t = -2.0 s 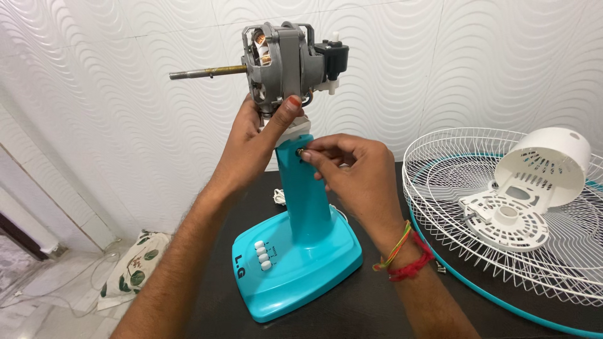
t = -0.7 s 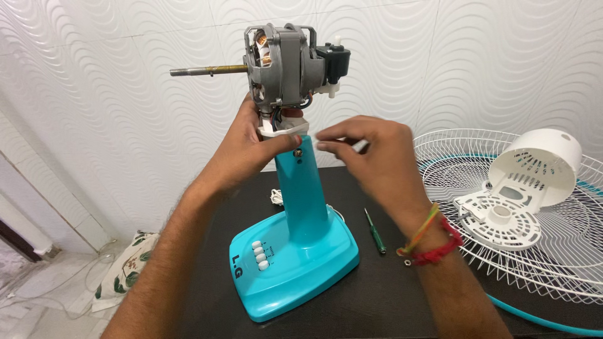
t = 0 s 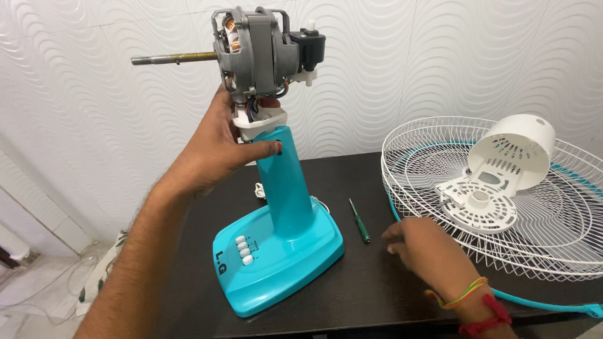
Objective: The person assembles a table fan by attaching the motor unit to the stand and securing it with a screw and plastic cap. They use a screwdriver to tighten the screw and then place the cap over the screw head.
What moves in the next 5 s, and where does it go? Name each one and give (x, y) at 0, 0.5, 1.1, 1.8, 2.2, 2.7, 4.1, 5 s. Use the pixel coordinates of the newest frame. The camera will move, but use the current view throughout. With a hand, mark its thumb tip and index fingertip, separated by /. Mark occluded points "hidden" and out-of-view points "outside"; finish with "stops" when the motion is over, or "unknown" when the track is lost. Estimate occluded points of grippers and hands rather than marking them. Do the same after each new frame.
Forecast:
grey fan motor unit: (256, 55) (259, 54) (254, 58) (256, 56) (257, 56) (259, 57) (249, 66) (227, 61)
turquoise fan stand: (285, 234) (285, 234) (285, 234) (278, 234) (280, 234) (284, 236) (261, 244) (267, 242)
left hand: (277, 149)/(257, 85) (279, 143)/(256, 87) (283, 87)/(236, 71) (261, 114)/(212, 67) (262, 108)/(249, 92) (315, 99)/(214, 47) (272, 114)/(254, 83) (257, 102)/(243, 84)
right hand: (391, 248)/(386, 239) (382, 241)/(380, 238) (325, 147)/(310, 155) (272, 147)/(271, 143) (272, 153)/(276, 150) (272, 154)/(277, 148) (240, 169)/(268, 158) (234, 199)/(263, 192)

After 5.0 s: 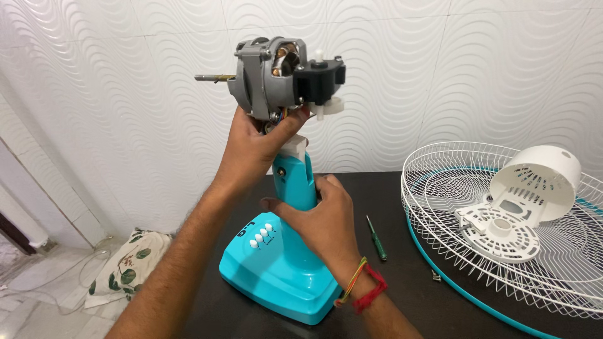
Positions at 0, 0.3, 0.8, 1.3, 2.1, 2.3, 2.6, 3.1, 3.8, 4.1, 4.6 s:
grey fan motor unit: (273, 79) (265, 81) (294, 88) (291, 82) (290, 79) (291, 79) (293, 78) (290, 79) (284, 83) (282, 82) (300, 81)
turquoise fan stand: (290, 252) (295, 251) (313, 255) stops
left hand: (298, 118)/(284, 100) (298, 119)/(281, 102) (323, 129)/(288, 114) (322, 117)/(288, 104) (325, 119)/(288, 108) (326, 119)/(288, 107) (327, 118)/(288, 106) (325, 117)/(287, 105) (323, 124)/(304, 112) (324, 120)/(303, 106) (337, 142)/(321, 99)
right hand: (265, 208)/(291, 203) (280, 209)/(287, 190) (307, 215)/(297, 186) (363, 206)/(356, 202) (399, 274)/(399, 268) (394, 281)/(400, 280) (391, 282)/(394, 273) (404, 274)/(407, 261) (467, 231)/(479, 215) (472, 234)/(478, 226) (476, 235)/(491, 227)

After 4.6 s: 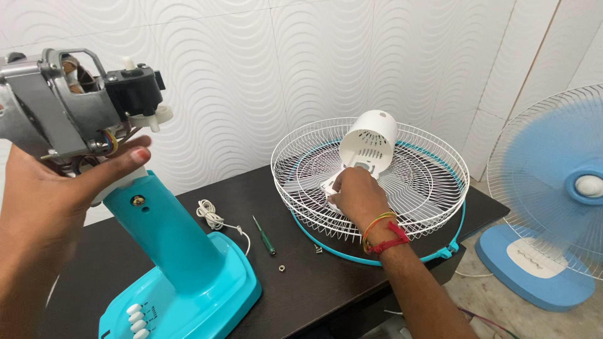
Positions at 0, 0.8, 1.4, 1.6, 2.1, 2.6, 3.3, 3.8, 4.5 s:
grey fan motor unit: (61, 105) (128, 104) (85, 105) (82, 106) stops
bolt with white plastic wing knob: (332, 195) (237, 170) (180, 210) (177, 212) (173, 209) (166, 215) stops
left hand: (143, 163)/(112, 120) (84, 126)/(149, 145) (60, 141)/(140, 140) (62, 142)/(142, 144) (64, 150)/(134, 148) stops
right hand: (329, 202)/(339, 191) (230, 183)/(233, 155) (164, 225)/(176, 205) (162, 228)/(172, 211) (152, 225)/(172, 220) (151, 233)/(168, 212) (161, 214)/(169, 210) (144, 217)/(162, 206) (157, 211)/(169, 236)

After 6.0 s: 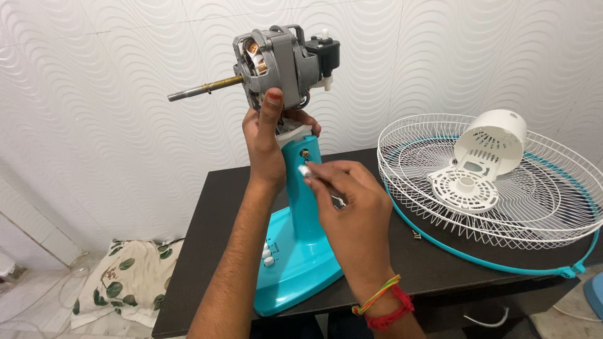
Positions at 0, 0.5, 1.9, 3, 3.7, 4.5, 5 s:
right hand: (307, 180)/(308, 163) (301, 183)/(313, 163) (299, 172)/(309, 155) (309, 166)/(321, 156) (310, 167)/(321, 159) (297, 184)/(308, 158) (305, 176)/(307, 175)

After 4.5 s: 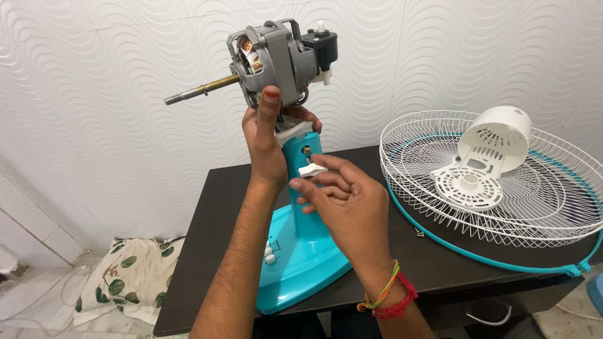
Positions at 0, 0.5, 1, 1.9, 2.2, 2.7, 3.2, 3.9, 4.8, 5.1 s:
brass screw: (306, 150) (306, 150) (306, 150) (307, 146) (302, 147) (311, 158) (310, 167) (308, 162) (310, 158) (314, 160)
bolt with white plastic wing knob: (312, 169) (319, 165) (350, 169) (335, 176) (334, 172) (341, 179) (342, 193) (343, 185) (352, 168) (359, 179)
right hand: (299, 182)/(311, 155) (308, 173)/(310, 172) (348, 166)/(344, 159) (300, 156)/(310, 138) (300, 154)/(308, 144) (311, 167)/(319, 156) (307, 181)/(314, 168) (308, 174)/(312, 162) (309, 168)/(311, 157) (315, 170)/(319, 158)

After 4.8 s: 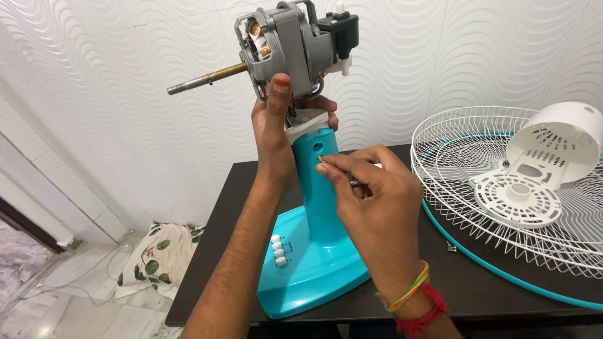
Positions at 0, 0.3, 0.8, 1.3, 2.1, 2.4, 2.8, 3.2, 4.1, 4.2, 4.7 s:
grey fan motor unit: (287, 52) (285, 56) (295, 69) (293, 65) (294, 63) (290, 61) (297, 59) (295, 58) (292, 56) stops
brass screw: (321, 160) (326, 162) (330, 169) (324, 159) (318, 148) stops
bolt with white plastic wing knob: (369, 173) (376, 186) (372, 200) (366, 194) (373, 153) (368, 142) (367, 145) (365, 148) (340, 173) (341, 166) (330, 159)
right hand: (321, 170)/(324, 159) (326, 173)/(331, 160) (331, 181)/(337, 165) (326, 173)/(332, 154) (320, 156)/(322, 146) (315, 152)/(317, 141) (318, 150)/(330, 143) (332, 150)/(333, 142) (332, 189)/(339, 156) (331, 184)/(340, 150) (320, 174)/(336, 142)

